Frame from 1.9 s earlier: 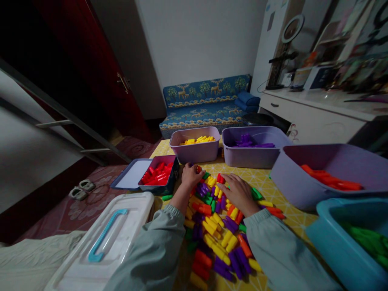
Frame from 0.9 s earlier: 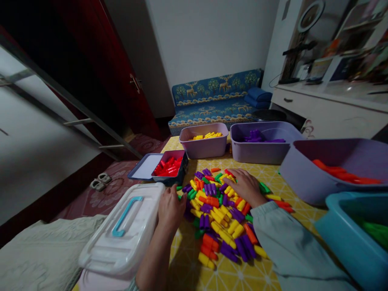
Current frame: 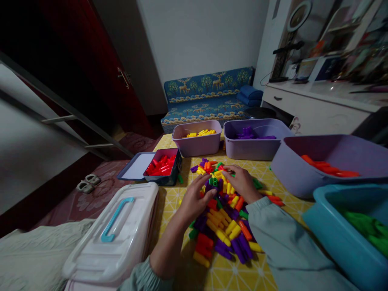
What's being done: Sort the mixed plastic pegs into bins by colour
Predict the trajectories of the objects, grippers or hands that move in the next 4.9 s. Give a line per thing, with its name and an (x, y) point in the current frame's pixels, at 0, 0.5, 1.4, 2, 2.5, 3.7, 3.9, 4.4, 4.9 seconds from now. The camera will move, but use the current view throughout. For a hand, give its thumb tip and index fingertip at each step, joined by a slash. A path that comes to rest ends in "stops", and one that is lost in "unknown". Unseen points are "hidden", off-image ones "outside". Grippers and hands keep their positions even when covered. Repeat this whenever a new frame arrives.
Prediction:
pile of mixed plastic pegs: (222, 210) (222, 212) (217, 204) (213, 196) stops
green plastic peg: hidden hidden hidden hidden hidden (217, 182) (218, 185) (223, 181) (240, 165)
left hand: (216, 192)/(213, 177) (223, 262)/(211, 208) (225, 252)/(232, 231) (222, 199)/(227, 184) (207, 174)/(206, 167) (212, 186)/(211, 182) (212, 190)/(213, 186) (214, 189)/(212, 188) (228, 214)/(231, 200)

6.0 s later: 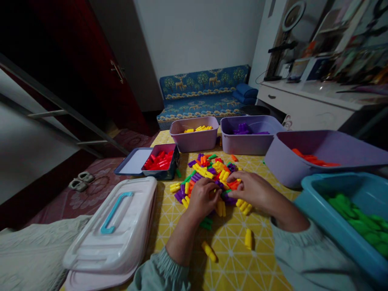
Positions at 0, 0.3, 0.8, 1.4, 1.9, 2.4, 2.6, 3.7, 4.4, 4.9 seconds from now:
purple plastic peg: hidden (228, 197) (217, 175) (218, 174) (228, 154) (241, 129) hidden hidden hidden hidden
orange plastic peg: hidden hidden hidden hidden (211, 157) (211, 157) (211, 157) (210, 158) (213, 150) (204, 173)
left hand: (220, 191)/(221, 191) (211, 185)/(214, 186) (208, 180)/(206, 177) (211, 182)/(211, 182) stops
right hand: (230, 189)/(228, 181) (233, 197)/(226, 192) (221, 177)/(220, 171) (218, 181)/(216, 172) (228, 156)/(226, 151) (240, 132)/(245, 127) (235, 143)/(234, 141) (211, 159)/(207, 159) (214, 154)/(214, 152) (213, 173)/(209, 172)

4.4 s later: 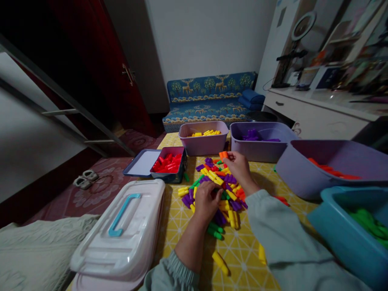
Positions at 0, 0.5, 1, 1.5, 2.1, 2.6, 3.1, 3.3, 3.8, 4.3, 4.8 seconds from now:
orange plastic peg: (224, 155) (214, 179) (214, 182) (212, 183) (213, 178) (216, 179) (338, 159) hidden hidden hidden hidden
purple plastic peg: hidden hidden hidden hidden hidden hidden (236, 185) (236, 185) (236, 181) (235, 179) (224, 182)
left hand: (221, 190)/(222, 190) (221, 191)/(222, 190) (217, 185)/(217, 191) (210, 185)/(211, 176) (211, 180)/(209, 176) (213, 181)/(212, 180) (215, 184)/(217, 184) (215, 184)/(217, 184) (216, 184)/(217, 184) (220, 189)/(224, 183) (217, 189)/(219, 189)
right hand: (224, 159)/(224, 157) (223, 179)/(219, 177) (221, 178)/(218, 177) (219, 184)/(218, 185) (221, 181)/(217, 174) (216, 184)/(218, 186) (312, 149)/(302, 150) (267, 157)/(264, 157) (234, 187)/(234, 179) (230, 180)/(234, 182) (222, 183)/(221, 180)

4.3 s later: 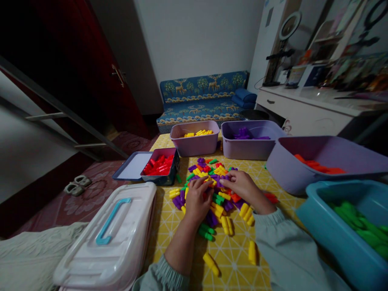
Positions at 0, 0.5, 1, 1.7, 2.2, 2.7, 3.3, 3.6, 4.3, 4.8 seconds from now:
purple plastic peg: (225, 179) (215, 182) (217, 183) (211, 184) (217, 178) (222, 178) (227, 164) (237, 131) hidden hidden
purple plastic peg: hidden hidden hidden hidden hidden hidden hidden (233, 173) (234, 172) (214, 174)
left hand: (211, 189)/(215, 183) (208, 189)/(210, 189) (209, 189)/(212, 186) (201, 182)/(203, 180) (204, 185)/(205, 180) (214, 191)/(212, 178) (219, 174)/(215, 167) (216, 141)/(218, 141) (215, 178)/(218, 172) (218, 180)/(217, 169)
right hand: (221, 180)/(225, 181) (214, 183)/(213, 180) (217, 186)/(217, 186) (209, 188)/(208, 187) (216, 183)/(214, 180) (221, 184)/(219, 181) (225, 167)/(225, 165) (235, 133)/(239, 133) (237, 176)/(228, 168) (215, 171)/(213, 176)

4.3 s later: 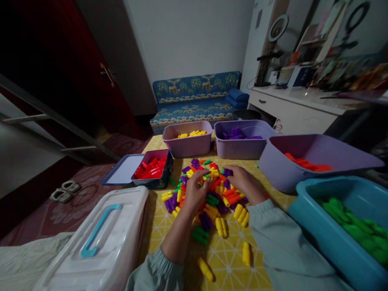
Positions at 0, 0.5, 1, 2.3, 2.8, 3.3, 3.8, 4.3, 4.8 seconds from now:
purple plastic peg: (227, 172) (207, 176) (203, 178) (204, 174) (211, 175) (236, 126) hidden hidden hidden
left hand: (209, 179)/(211, 173) (211, 181)/(210, 170) (205, 177)/(205, 171) (207, 178)/(203, 169) (209, 178)/(210, 169) (231, 130)/(236, 124) (227, 142)/(231, 138) (203, 184)/(205, 172) (204, 178)/(204, 172)
right hand: (231, 176)/(222, 168) (209, 172)/(207, 177) (208, 175)/(208, 179) (208, 174)/(209, 174) (217, 166)/(213, 172) (222, 164)/(215, 169) (221, 165)/(216, 170) (221, 164)/(216, 169) (212, 171)/(211, 168)

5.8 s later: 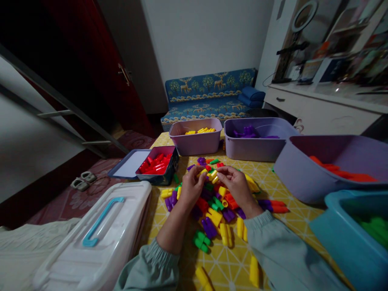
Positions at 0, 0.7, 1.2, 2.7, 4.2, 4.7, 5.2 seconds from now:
yellow plastic peg: (203, 173) (196, 169) (193, 126) hidden hidden hidden hidden
purple plastic peg: hidden hidden hidden (203, 180) (222, 167) (241, 135) hidden
left hand: (208, 173)/(207, 169) (203, 168)/(201, 163) (190, 110)/(186, 110) (205, 185)/(206, 170) (204, 182)/(207, 177) (204, 183)/(208, 178) (213, 188)/(212, 177)
right hand: (216, 173)/(217, 172) (218, 174)/(217, 174) (220, 174)/(219, 174) (217, 174)/(216, 176) (225, 166)/(226, 163) (238, 143)/(240, 139) (223, 180)/(212, 175)

